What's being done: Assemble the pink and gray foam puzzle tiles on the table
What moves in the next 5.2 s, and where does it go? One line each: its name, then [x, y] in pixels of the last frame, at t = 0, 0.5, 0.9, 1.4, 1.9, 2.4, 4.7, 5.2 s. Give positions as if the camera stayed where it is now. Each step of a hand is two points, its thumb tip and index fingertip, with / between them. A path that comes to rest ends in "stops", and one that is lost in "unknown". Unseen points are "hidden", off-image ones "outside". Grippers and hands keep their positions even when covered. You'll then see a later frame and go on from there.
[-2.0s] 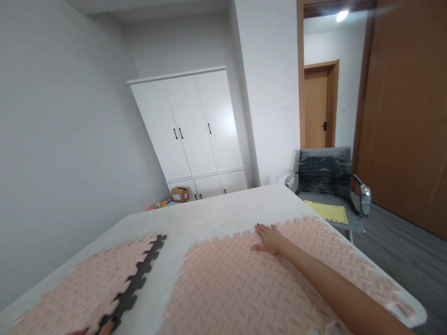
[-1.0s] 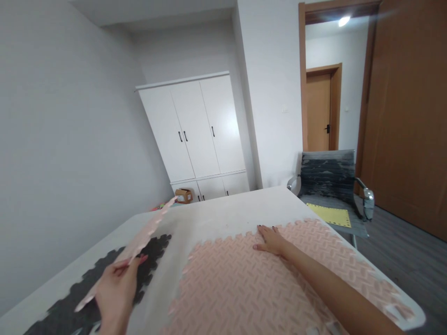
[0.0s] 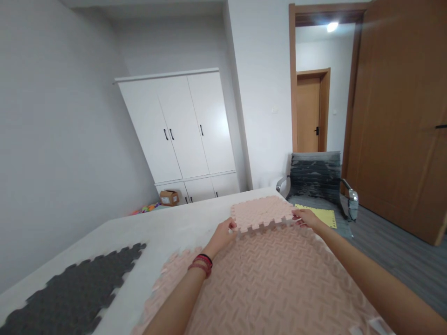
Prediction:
left hand: [235, 233]/[236, 230] [244, 233]/[241, 232] [250, 239]/[253, 235] [262, 243]/[256, 238] [267, 243]/[261, 232] [267, 244]/[260, 232] unknown
right hand: [292, 212]/[292, 217] [298, 220]/[299, 221] [298, 219]/[300, 219] [297, 219]/[298, 220] [287, 226]/[284, 222] [272, 236]/[274, 230] [258, 243]/[270, 234] [261, 242]/[273, 233]

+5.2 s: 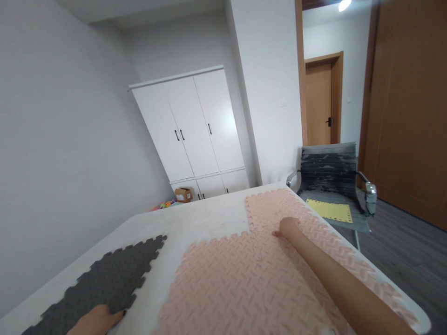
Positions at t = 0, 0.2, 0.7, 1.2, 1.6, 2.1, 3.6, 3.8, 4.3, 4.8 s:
dark gray foam puzzle tile: hidden hidden [204, 210] [224, 225] [224, 219] [224, 219] [218, 220] stops
right hand: [272, 234]/[284, 226] [271, 234]/[284, 226] [272, 234]/[284, 227] [272, 234]/[283, 227] [271, 234]/[283, 228] [271, 235]/[283, 228] [271, 233]/[283, 231] [270, 233]/[273, 228] [247, 247]/[242, 232] [247, 244]/[243, 233]

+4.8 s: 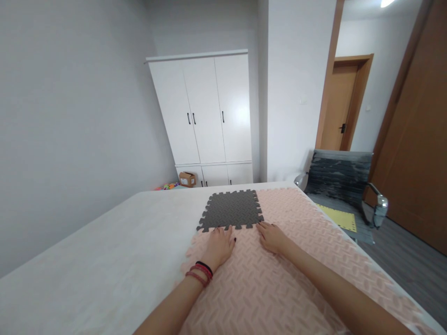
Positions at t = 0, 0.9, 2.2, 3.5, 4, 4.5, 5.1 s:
left hand: [234, 239]/[232, 227] [241, 238]/[240, 226] [236, 229]/[227, 215] [234, 230]/[226, 214] [235, 230]/[226, 215] [212, 213]/[205, 208] [218, 213]/[211, 207]
right hand: [262, 237]/[256, 226] [254, 230]/[255, 219] [250, 211]/[252, 203] [247, 202]/[250, 195] [316, 213]/[314, 208] [318, 212]/[316, 206] [316, 213]/[312, 206]

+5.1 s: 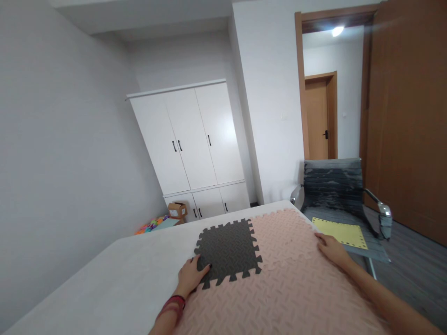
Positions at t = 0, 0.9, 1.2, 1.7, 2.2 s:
left hand: [208, 264]/[199, 255] [258, 233]/[255, 230] [259, 231]/[255, 224] [261, 243]/[261, 234] [279, 288]/[279, 271]

